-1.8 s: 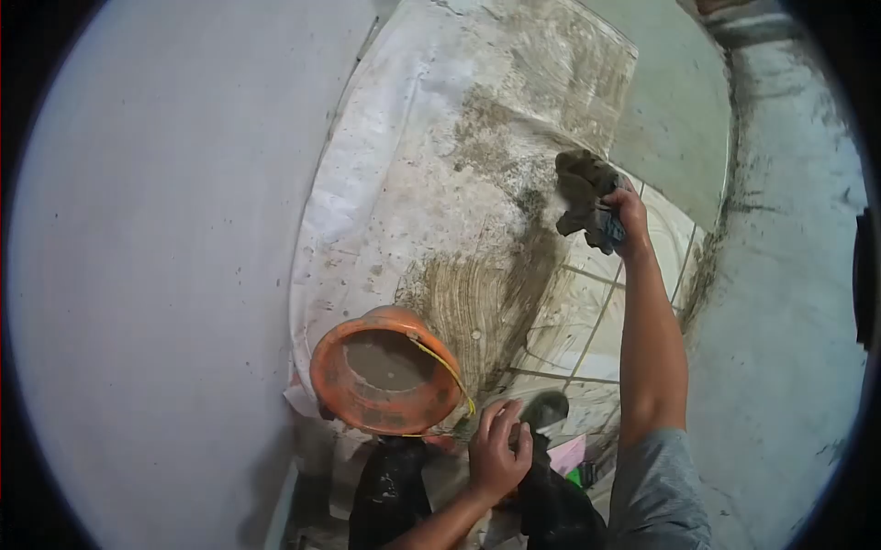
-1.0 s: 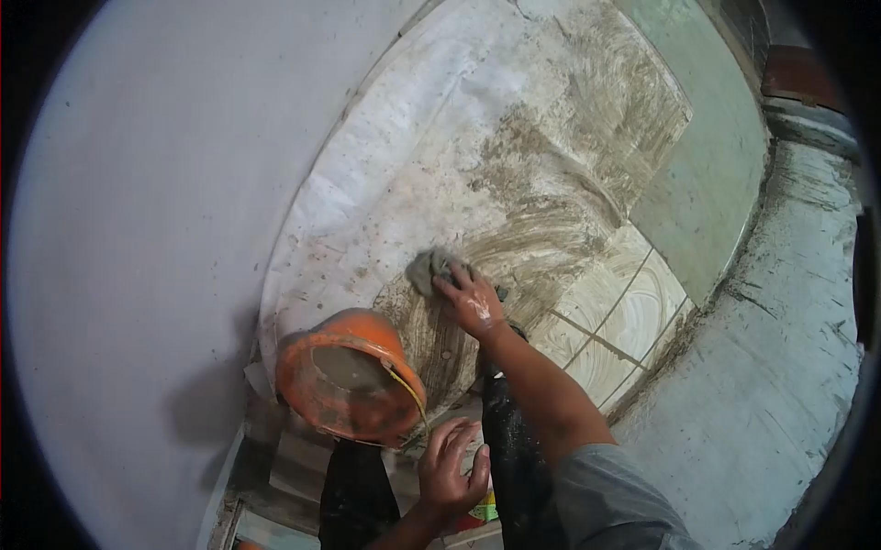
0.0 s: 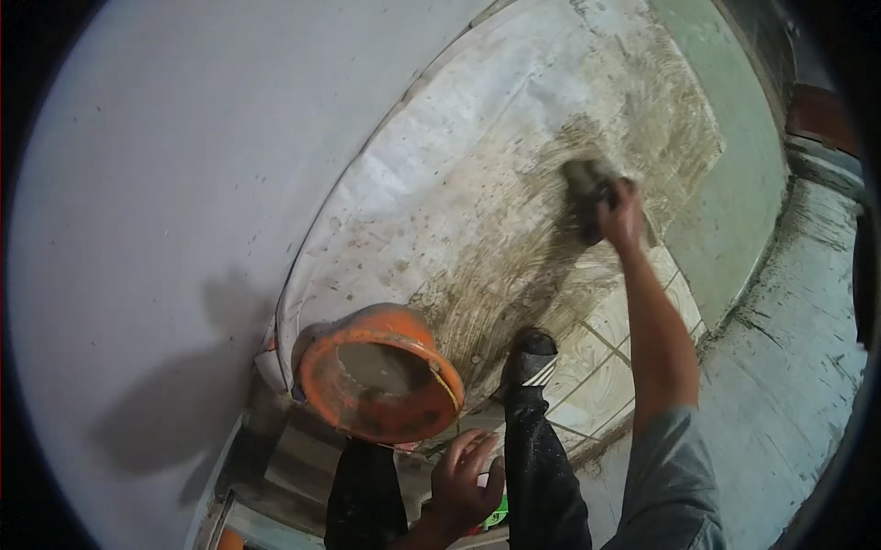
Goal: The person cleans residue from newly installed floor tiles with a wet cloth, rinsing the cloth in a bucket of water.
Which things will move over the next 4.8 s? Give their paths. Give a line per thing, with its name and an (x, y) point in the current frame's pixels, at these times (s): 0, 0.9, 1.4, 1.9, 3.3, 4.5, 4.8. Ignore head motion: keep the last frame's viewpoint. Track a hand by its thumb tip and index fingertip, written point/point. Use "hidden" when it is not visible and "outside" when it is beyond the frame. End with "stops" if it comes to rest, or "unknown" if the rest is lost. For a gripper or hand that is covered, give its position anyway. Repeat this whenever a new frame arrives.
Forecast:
dark gray wet cloth: (588, 195) (381, 430) (345, 441) outside outside hidden hidden
orange bucket with yellow handle: (381, 375) (381, 375) (378, 389) (362, 528) outside hidden hidden
left hand: (501, 461)/(496, 438) (469, 466)/(444, 447) (430, 512)/(417, 496) outside outside outside outside
right hand: (600, 202)/(605, 181) (415, 441)/(419, 408) (413, 503)/(422, 466) (746, 476)/(747, 461) unknown

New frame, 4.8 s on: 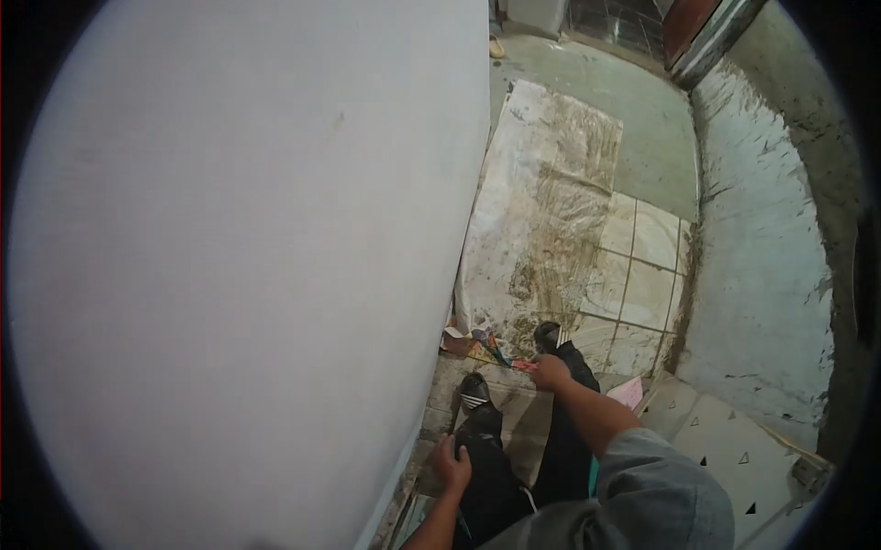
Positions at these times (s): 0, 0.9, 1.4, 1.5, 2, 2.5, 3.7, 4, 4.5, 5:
colorful play mat with white backing: (537, 220) (530, 245) (552, 247) (561, 247) (604, 260) (613, 258) (609, 247) (604, 252) (599, 242) (599, 242)
left hand: (463, 449)/(451, 437) (501, 464)/(491, 452) (525, 464)/(518, 452) (528, 463)/(521, 452) (525, 459)/(519, 447) (539, 450)/(532, 440) (526, 454)/(513, 444) (510, 451)/(500, 441) (506, 457)/(494, 447) (459, 422)/(449, 408)
right hand: (533, 373)/(534, 366) (477, 336)/(478, 335) (639, 364)/(639, 364) (660, 376)/(658, 378) (678, 430)/(672, 433) (704, 419)/(700, 422) (722, 399)/(724, 399) (707, 381)/(724, 377) (630, 422)/(630, 413) (608, 514)/(608, 514)

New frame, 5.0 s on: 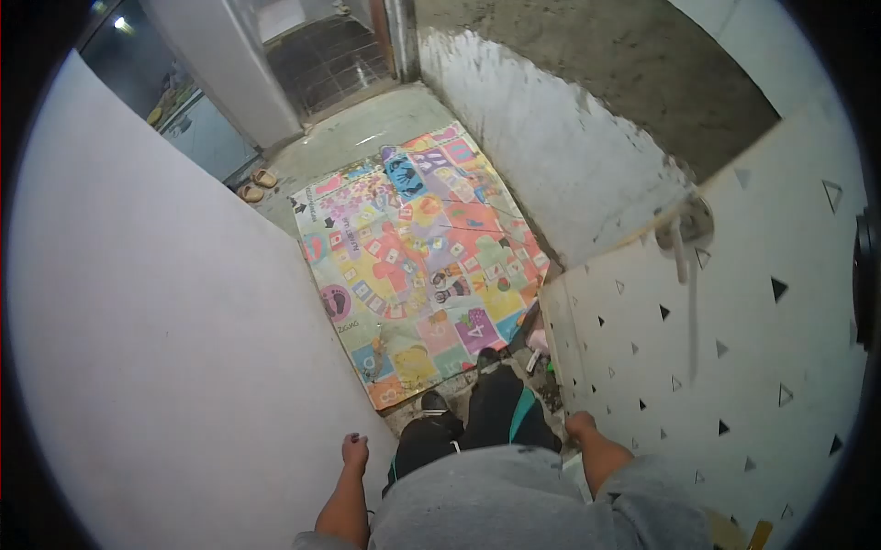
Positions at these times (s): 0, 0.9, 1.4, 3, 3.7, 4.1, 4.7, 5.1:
dark gray wet cloth: hidden hidden hidden hidden (551, 518) (548, 514) (572, 546) (534, 507)
left hand: (365, 439)/(358, 435) (369, 322)/(364, 321) (368, 258)/(365, 259) unknown
right hand: (568, 423)/(572, 422) (567, 328)/(567, 330) (468, 478)/(464, 481) unknown

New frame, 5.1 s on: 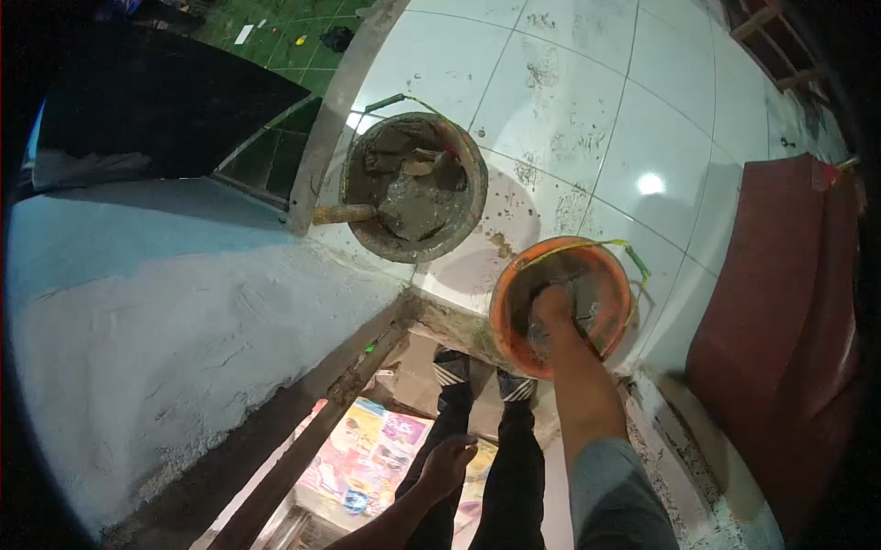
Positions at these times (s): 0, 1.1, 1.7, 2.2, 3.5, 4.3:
dark gray wet cloth: (548, 313) (583, 360) (564, 381) (559, 330) (552, 326) (585, 387)
left hand: (475, 450)/(474, 442) (566, 353)/(564, 356) (556, 405)/(572, 398) (555, 309)/(576, 324) (558, 364)/(551, 357) (568, 395)/(606, 391)
right hand: (537, 300)/(549, 295) (641, 339)/(642, 334) (567, 290)/(554, 291) (546, 368)/(564, 343) (547, 312)/(547, 304) (621, 345)/(598, 322)

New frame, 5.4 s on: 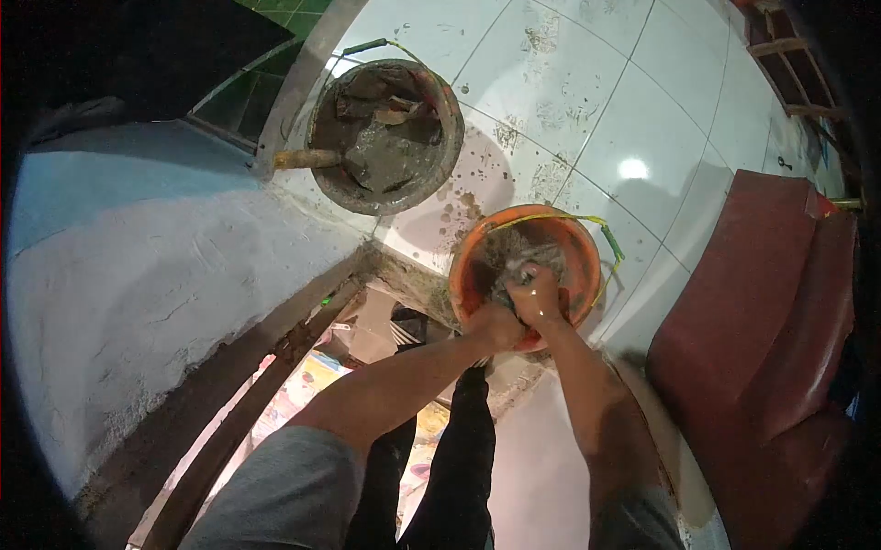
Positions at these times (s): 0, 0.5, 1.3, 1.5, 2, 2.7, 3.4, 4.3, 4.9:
dark gray wet cloth: (515, 286) (537, 328) (569, 470) (552, 413) (529, 308) (534, 450) outside outside outside
left hand: (521, 333)/(506, 334) (518, 372)/(528, 374) (524, 512)/(545, 495) (540, 447)/(532, 431) (524, 350)/(505, 338) (514, 508)/(494, 422) outside outside outside
right hand: (509, 281)/(518, 279) (577, 279)/(554, 260) (582, 469)/(567, 463) (541, 401)/(540, 399) (527, 275)/(527, 278) (600, 411)/(576, 372) outside outside outside

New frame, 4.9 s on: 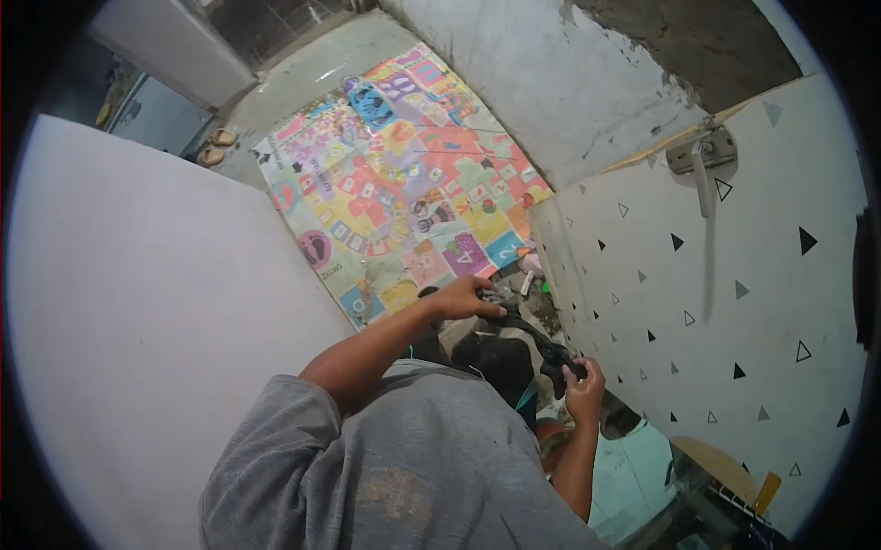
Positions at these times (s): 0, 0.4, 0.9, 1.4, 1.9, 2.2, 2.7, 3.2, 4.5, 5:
dark gray wet cloth: (534, 334) (577, 361) (591, 367) (566, 342) (525, 201) (466, 119) (423, 58) (360, 60) (347, 97) (339, 88)
left hand: (503, 315)/(495, 299) (546, 349)/(528, 335) (551, 383)/(522, 358) (551, 346)/(554, 301) (478, 188)/(492, 179) (446, 99)/(462, 94) (375, 40)/(387, 36) (339, 82)/(338, 87) (372, 72)/(371, 78) (369, 71)/(370, 77)
right hand: (566, 369)/(576, 366) (609, 371)/(614, 366) (636, 369)/(639, 365) (597, 375)/(596, 364) (581, 229)/(579, 217) (449, 165)/(449, 136) (446, 59)/(442, 60) (385, 47)/(367, 42) (350, 100)/(345, 104) (342, 90)/(336, 93)

